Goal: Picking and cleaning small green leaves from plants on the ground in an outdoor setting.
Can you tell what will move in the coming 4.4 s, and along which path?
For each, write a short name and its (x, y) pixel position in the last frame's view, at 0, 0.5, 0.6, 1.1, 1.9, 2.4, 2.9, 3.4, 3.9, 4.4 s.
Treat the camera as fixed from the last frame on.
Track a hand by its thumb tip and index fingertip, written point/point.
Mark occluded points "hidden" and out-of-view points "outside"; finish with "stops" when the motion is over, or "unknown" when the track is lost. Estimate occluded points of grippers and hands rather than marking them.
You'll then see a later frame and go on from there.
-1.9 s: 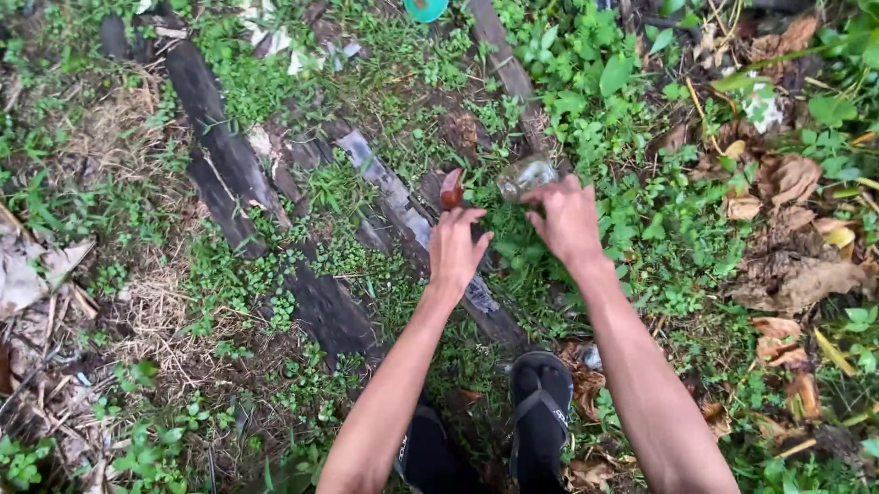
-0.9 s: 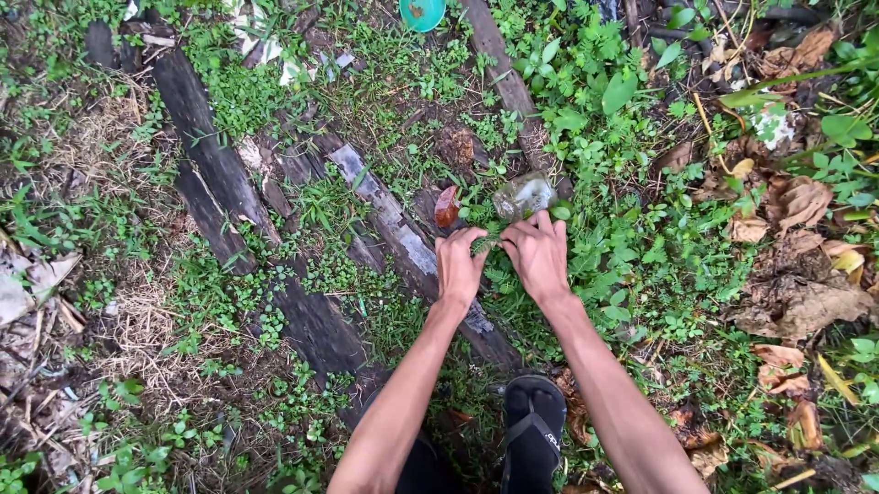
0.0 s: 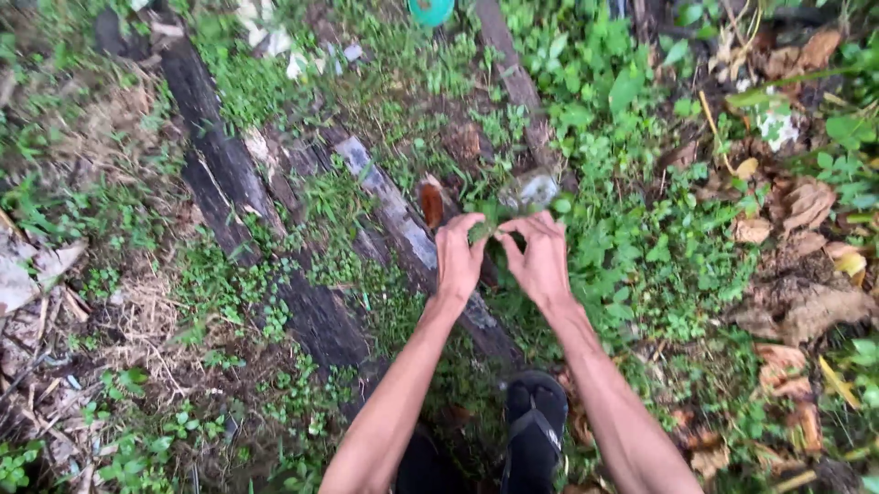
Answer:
small fern-like sprig: (489, 222) (424, 193) (395, 199) (358, 209) (359, 206) (359, 206) (359, 206) (359, 206) hidden hidden
small bright green leaf: hidden hidden hidden hidden hidden hidden (484, 215) (498, 221) (424, 199) (344, 223)
left hand: (484, 234)/(484, 216) (413, 206)/(408, 201) (384, 213)/(381, 210) (345, 237)/(343, 231) (385, 237)/(380, 225) (479, 232)/(480, 209) (472, 221)/(476, 209) (485, 223)/(490, 216) (418, 205)/(413, 191) (338, 233)/(329, 227)
right hand: (504, 240)/(504, 232) (428, 208)/(431, 203) (399, 210)/(399, 205) (360, 229)/(363, 224) (416, 214)/(413, 204) (504, 230)/(502, 196) (498, 220)/(492, 206) (512, 225)/(510, 215) (439, 204)/(436, 191) (360, 223)/(356, 214)

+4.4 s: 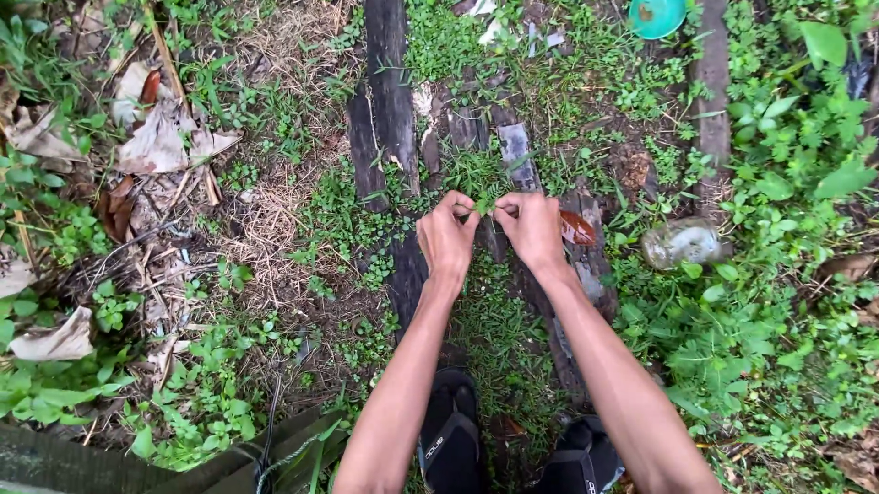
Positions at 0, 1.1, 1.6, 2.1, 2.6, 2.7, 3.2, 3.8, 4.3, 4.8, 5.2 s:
thin grass sprig: hidden hidden hidden (632, 206) (657, 197) (651, 191) (501, 185) hidden hidden hidden hidden
left hand: (474, 214)/(468, 205) (521, 219)/(502, 201) (619, 229)/(619, 207) (631, 219)/(628, 214) (654, 213)/(656, 204) (655, 208)/(650, 203) (497, 194)/(484, 190) (493, 208)/(483, 193) (610, 248)/(613, 237) (676, 347)/(710, 324) (683, 333)/(698, 326)
right hand: (498, 211)/(497, 200) (530, 218)/(533, 202) (657, 229)/(669, 209) (634, 228)/(641, 217) (664, 222)/(672, 215) (661, 214)/(670, 209) (507, 204)/(511, 197) (496, 209)/(506, 196) (643, 244)/(648, 238) (739, 363)/(751, 345) (708, 352)/(728, 340)

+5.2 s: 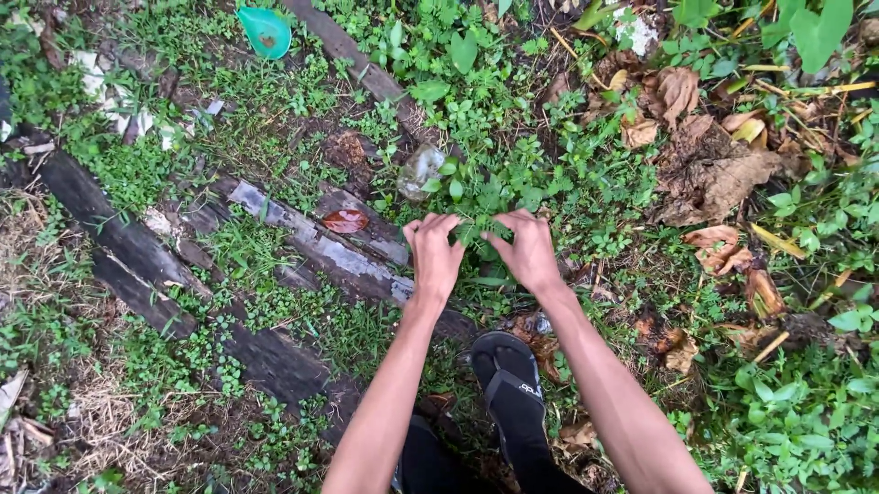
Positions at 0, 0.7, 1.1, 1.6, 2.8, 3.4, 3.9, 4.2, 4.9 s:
feathery green sprig: (477, 228) (490, 187) (435, 177) (238, 261) hidden hidden hidden hidden hidden
left hand: (464, 236)/(464, 225) (470, 203)/(471, 186) (426, 197)/(418, 179) (238, 276)/(230, 271) (290, 240)/(273, 238) (458, 242)/(456, 216) (441, 233)/(439, 221) (436, 232)/(434, 223) (432, 232)/(430, 221)
right hand: (486, 236)/(491, 217) (496, 195)/(493, 196) (449, 191)/(454, 184) (257, 268)/(258, 263) (312, 232)/(319, 224) (488, 227)/(479, 212) (465, 230)/(463, 215) (463, 235)/(459, 225) (456, 233)/(453, 225)

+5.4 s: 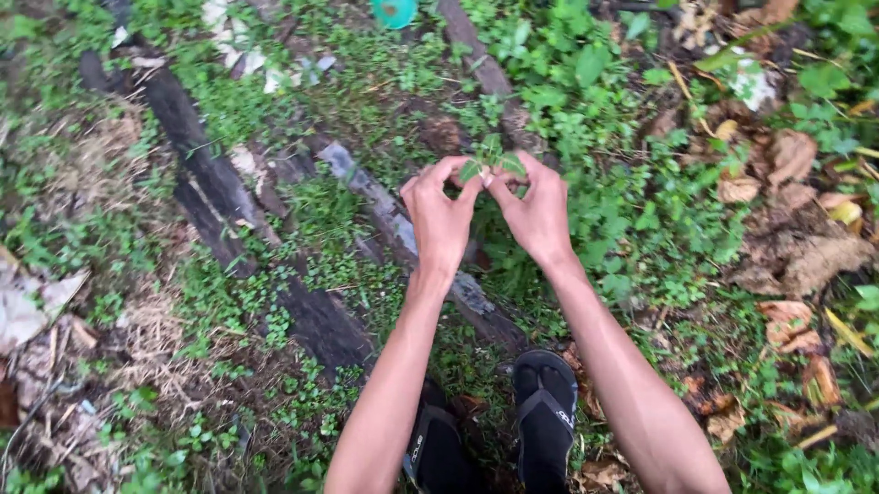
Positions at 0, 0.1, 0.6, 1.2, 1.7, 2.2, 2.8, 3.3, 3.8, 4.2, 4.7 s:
sprig with pointed leaves: (489, 161) (445, 154) (309, 189) hidden hidden hidden hidden hidden hidden hidden hidden
small round-leaved sprig: hidden hidden hidden hidden hidden (500, 239) (490, 188) (323, 207) hidden hidden hidden
left hand: (481, 177)/(471, 165) (438, 168)/(428, 163) (315, 207)/(312, 207) (360, 201)/(351, 203) (501, 258)/(504, 234) (491, 247)/(493, 236) (484, 203)/(478, 189) (330, 215)/(323, 209) (336, 215)/(332, 214) (443, 203)/(438, 198) (549, 239)/(544, 207)
right hand: (490, 177)/(496, 175) (447, 172)/(456, 166) (328, 209)/(326, 204) (368, 191)/(373, 179) (538, 238)/(529, 226) (505, 251)/(508, 234) (499, 207)/(503, 196) (348, 217)/(341, 207) (348, 217)/(344, 205) (473, 193)/(472, 184) (608, 231)/(614, 207)

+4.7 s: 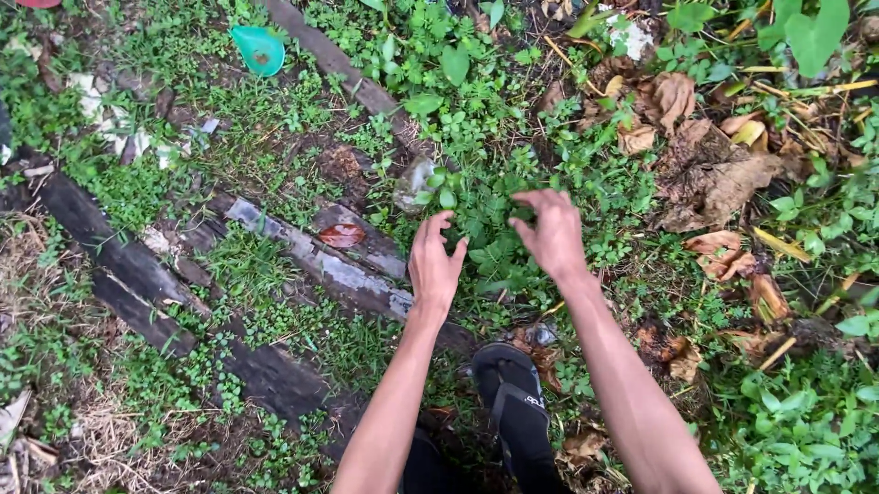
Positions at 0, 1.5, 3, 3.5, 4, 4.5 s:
dark green leaf sprig: hidden (472, 212) (233, 281) hidden hidden hidden
left hand: (463, 243)/(448, 214) (462, 224)/(464, 213) (236, 295)/(233, 291) (229, 295)/(217, 283) (296, 258)/(288, 248) (423, 209)/(416, 197)
right hand: (516, 220)/(515, 195) (481, 219)/(470, 205) (250, 286)/(253, 276) (249, 282)/(254, 271) (342, 249)/(344, 240) (448, 211)/(446, 190)

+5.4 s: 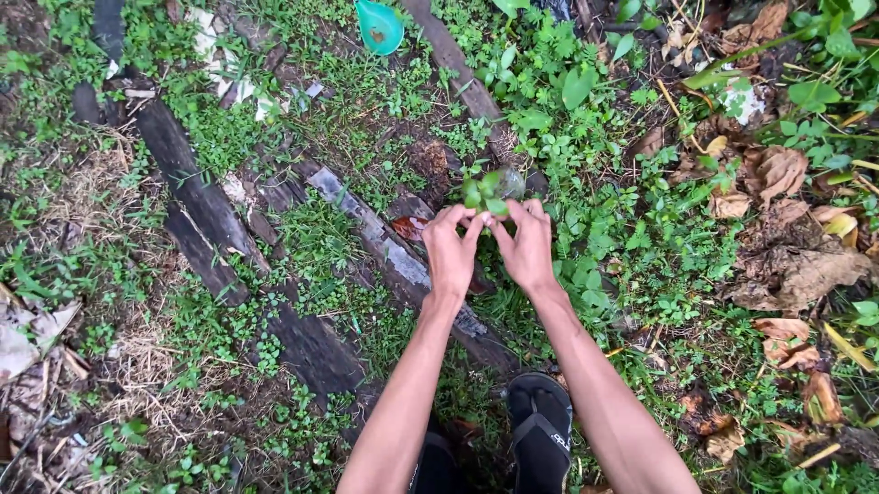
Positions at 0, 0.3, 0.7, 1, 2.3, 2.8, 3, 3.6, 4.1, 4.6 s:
sprig with broad oval leaves: (483, 193) (408, 176) (312, 219) (313, 232) (314, 232) (314, 232) (314, 232) (314, 232) (314, 232) hidden
tiny green plant piece: hidden hidden hidden hidden hidden hidden hidden hidden (464, 195) (322, 226)
left hand: (482, 217)/(478, 212) (414, 203)/(407, 204) (322, 243)/(320, 244) (322, 260)/(316, 257) (460, 251)/(458, 236) (461, 242)/(461, 237) (456, 247)/(461, 240) (456, 249)/(462, 239) (453, 205)/(457, 199) (317, 237)/(313, 231)
right hand: (490, 223)/(493, 214) (426, 213)/(428, 202) (337, 251)/(334, 243) (340, 263)/(335, 257) (481, 249)/(473, 227) (484, 245)/(477, 236) (483, 249)/(476, 237) (479, 251)/(473, 246) (479, 195)/(475, 185) (334, 232)/(329, 220)

